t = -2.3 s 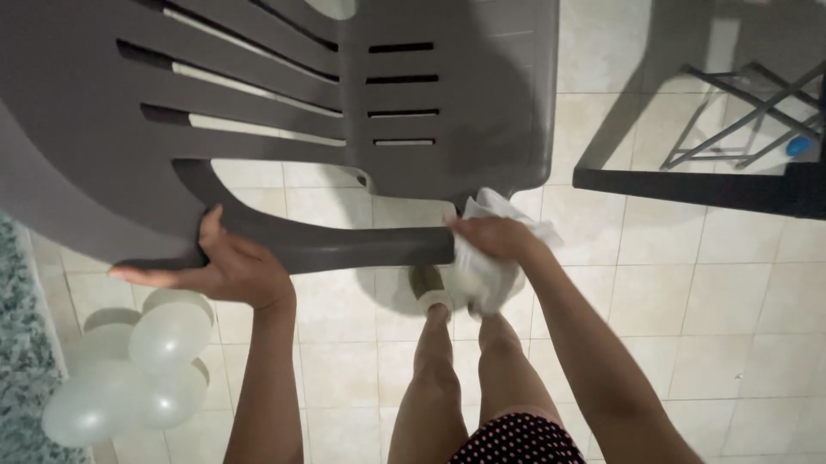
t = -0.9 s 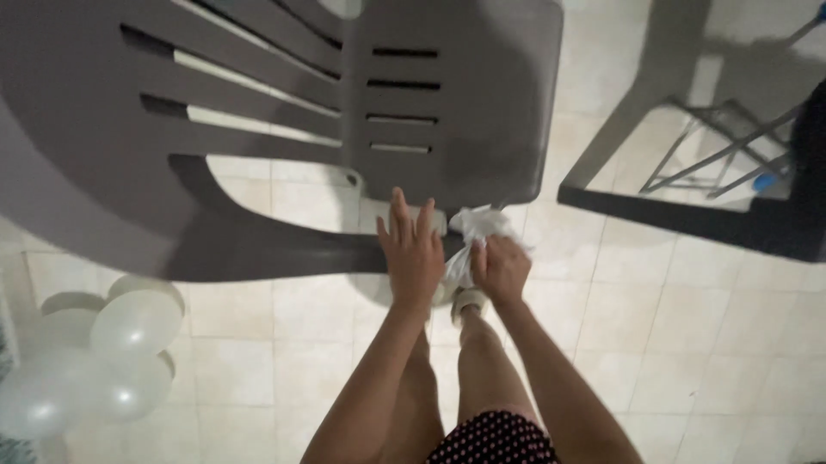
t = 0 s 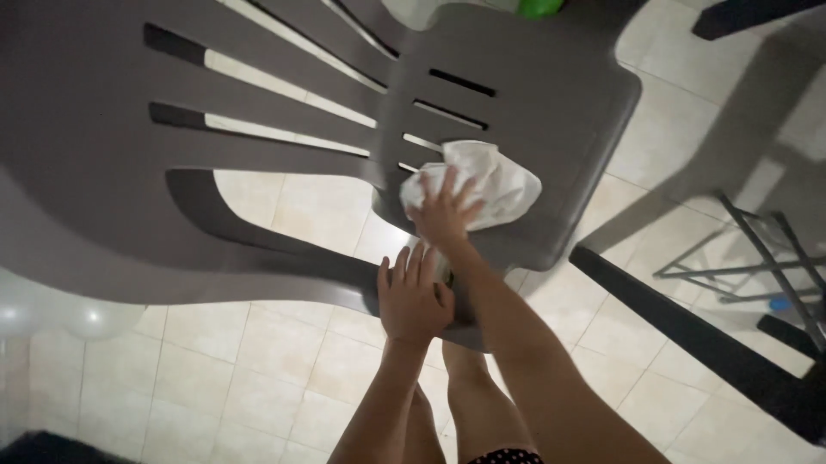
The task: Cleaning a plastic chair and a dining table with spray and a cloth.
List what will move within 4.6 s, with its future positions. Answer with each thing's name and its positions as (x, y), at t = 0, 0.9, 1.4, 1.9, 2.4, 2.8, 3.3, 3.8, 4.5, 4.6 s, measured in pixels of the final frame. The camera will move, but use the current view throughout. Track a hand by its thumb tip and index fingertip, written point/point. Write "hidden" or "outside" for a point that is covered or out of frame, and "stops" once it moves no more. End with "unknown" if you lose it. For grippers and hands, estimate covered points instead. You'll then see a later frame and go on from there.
white cleaning cloth: (475, 187) (434, 182) (527, 213) (570, 245) (587, 310) (615, 446) outside outside outside outside
left hand: (436, 282)/(429, 245) (429, 278)/(425, 249) (428, 279)/(425, 255) (433, 267)/(433, 247) (490, 289)/(476, 244) outside/(591, 418) outside outside outside outside
right hand: (404, 210)/(417, 174) (437, 208)/(413, 184) (503, 242)/(487, 212) (579, 262)/(562, 242) (639, 340)/(602, 330) outside/(612, 453) outside outside outside outside

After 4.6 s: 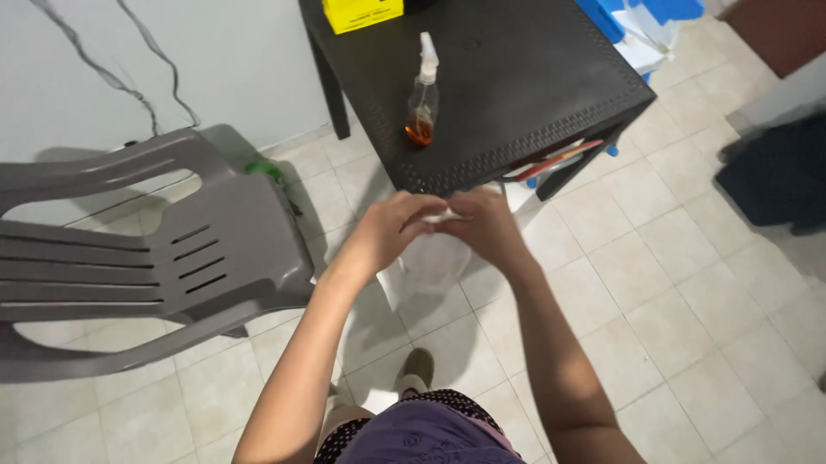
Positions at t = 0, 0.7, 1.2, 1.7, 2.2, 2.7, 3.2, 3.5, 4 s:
white cleaning cloth: (431, 258) (483, 211) (452, 223) (462, 228) (452, 234) (457, 240) (448, 215) (442, 190) (454, 133)
left hand: (428, 228)/(440, 208) (367, 231)/(375, 222) (448, 238)/(448, 177) (445, 240)/(419, 192) (446, 241)/(451, 237) (431, 207)/(429, 200) (445, 203)/(451, 203) (436, 179)/(442, 180) (449, 122)/(444, 132)
right hand: (431, 232)/(432, 201) (553, 175)/(553, 174) (470, 202)/(460, 195) (480, 193)/(469, 201) (498, 165)/(498, 160) (461, 218)/(464, 210) (466, 197)/(460, 195) (459, 180)/(451, 178) (465, 117)/(461, 113)

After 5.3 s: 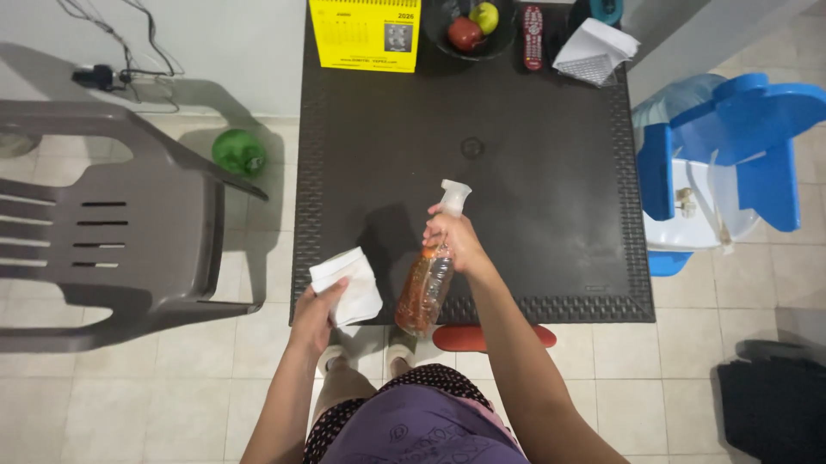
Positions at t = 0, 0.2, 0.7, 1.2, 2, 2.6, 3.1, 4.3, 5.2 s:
white cleaning cloth: (347, 286) (345, 287) (346, 290) (372, 282) (421, 230) (432, 191) (479, 172) (419, 147) (465, 153)
clear spray bottle with orange liquid: (431, 264) (438, 268) (491, 255) (617, 201) stops
left hand: (343, 280)/(340, 274) (344, 282)/(338, 274) (344, 286)/(339, 281) (368, 278)/(365, 271) (414, 225)/(413, 221) (375, 196)/(361, 166) (369, 189)/(357, 164) (363, 187)/(355, 165) (364, 185)/(356, 164)
right hand: (432, 222)/(432, 210) (431, 225)/(433, 224) (481, 222)/(482, 200) (606, 188)/(624, 182) (481, 243)/(493, 231) (409, 195)/(432, 176) (456, 175)/(469, 161) (406, 155)/(419, 137) (447, 162)/(458, 142)

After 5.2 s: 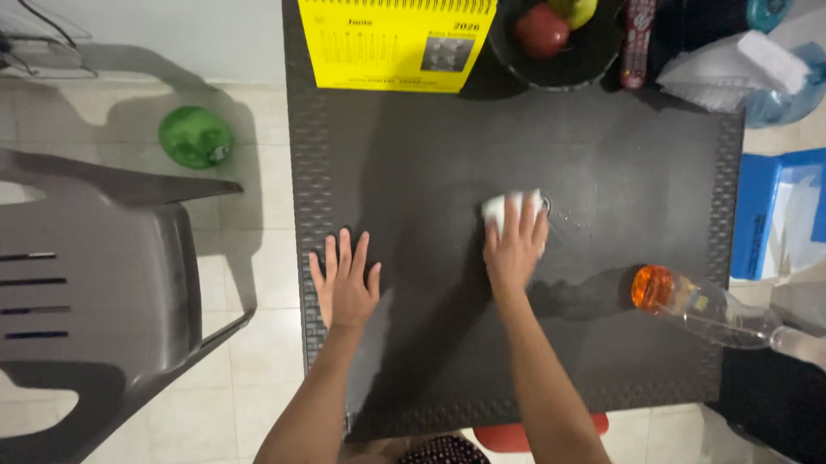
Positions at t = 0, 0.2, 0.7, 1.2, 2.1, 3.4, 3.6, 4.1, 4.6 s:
white cleaning cloth: (514, 217) (455, 206) (456, 183) (485, 193) (415, 223) (453, 265) (552, 222) (590, 268) (529, 289)
right hand: (486, 224)/(504, 199) (431, 222)/(447, 194) (429, 193)/(441, 169) (461, 204)/(475, 177) (400, 247)/(404, 212) (437, 275)/(444, 246) (526, 228)/(546, 207) (566, 258)/(592, 249) (514, 298)/(530, 274)

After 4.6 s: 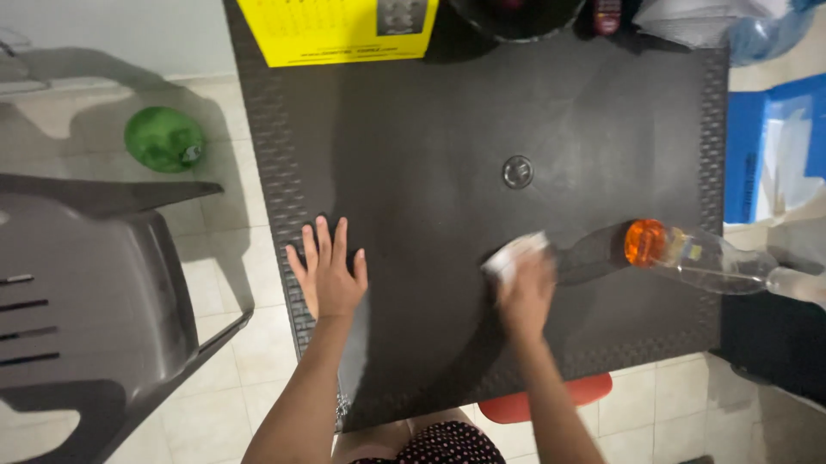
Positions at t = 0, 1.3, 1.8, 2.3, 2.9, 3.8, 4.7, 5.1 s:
white cleaning cloth: (519, 259) (457, 237) (460, 224) (453, 299) (474, 341) (543, 230) (437, 300) (450, 226)
left hand: (358, 250)/(340, 219) (361, 249)/(343, 218) (363, 255)/(342, 224) (355, 256)/(342, 228) (361, 308)/(349, 282) (367, 310)/(354, 285) (362, 306)/(347, 280) (362, 303)/(349, 277)
right hand: (504, 269)/(518, 243) (432, 241)/(442, 219) (432, 220)/(450, 193) (443, 319)/(435, 291) (462, 360)/(460, 331) (514, 229)/(536, 207) (424, 323)/(424, 286) (424, 230)/(438, 205)

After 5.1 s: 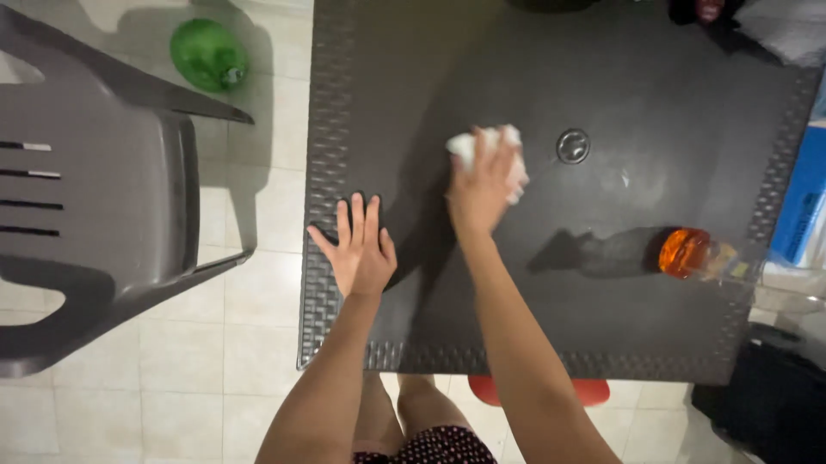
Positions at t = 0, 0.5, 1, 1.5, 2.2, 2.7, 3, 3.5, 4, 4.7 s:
white cleaning cloth: (488, 161) (427, 203) (398, 235) (347, 216) (334, 193) (360, 205) (372, 68) (395, 289) (371, 288) (382, 342)
left hand: (380, 227)/(372, 196) (343, 251)/(299, 227) (338, 251)/(290, 227) (339, 258)/(290, 229) (337, 254)/(289, 226) (333, 254)/(285, 230) (334, 254)/(286, 228) (326, 256)/(284, 232) (319, 261)/(294, 235) (325, 270)/(294, 241)
right hand: (459, 163)/(480, 137) (396, 221)/(403, 187) (381, 257)/(378, 222) (332, 240)/(320, 205) (328, 224)/(311, 190) (347, 232)/(335, 195) (358, 103)/(356, 55) (394, 308)/(380, 271) (357, 316)/(352, 279) (370, 368)/(367, 336)

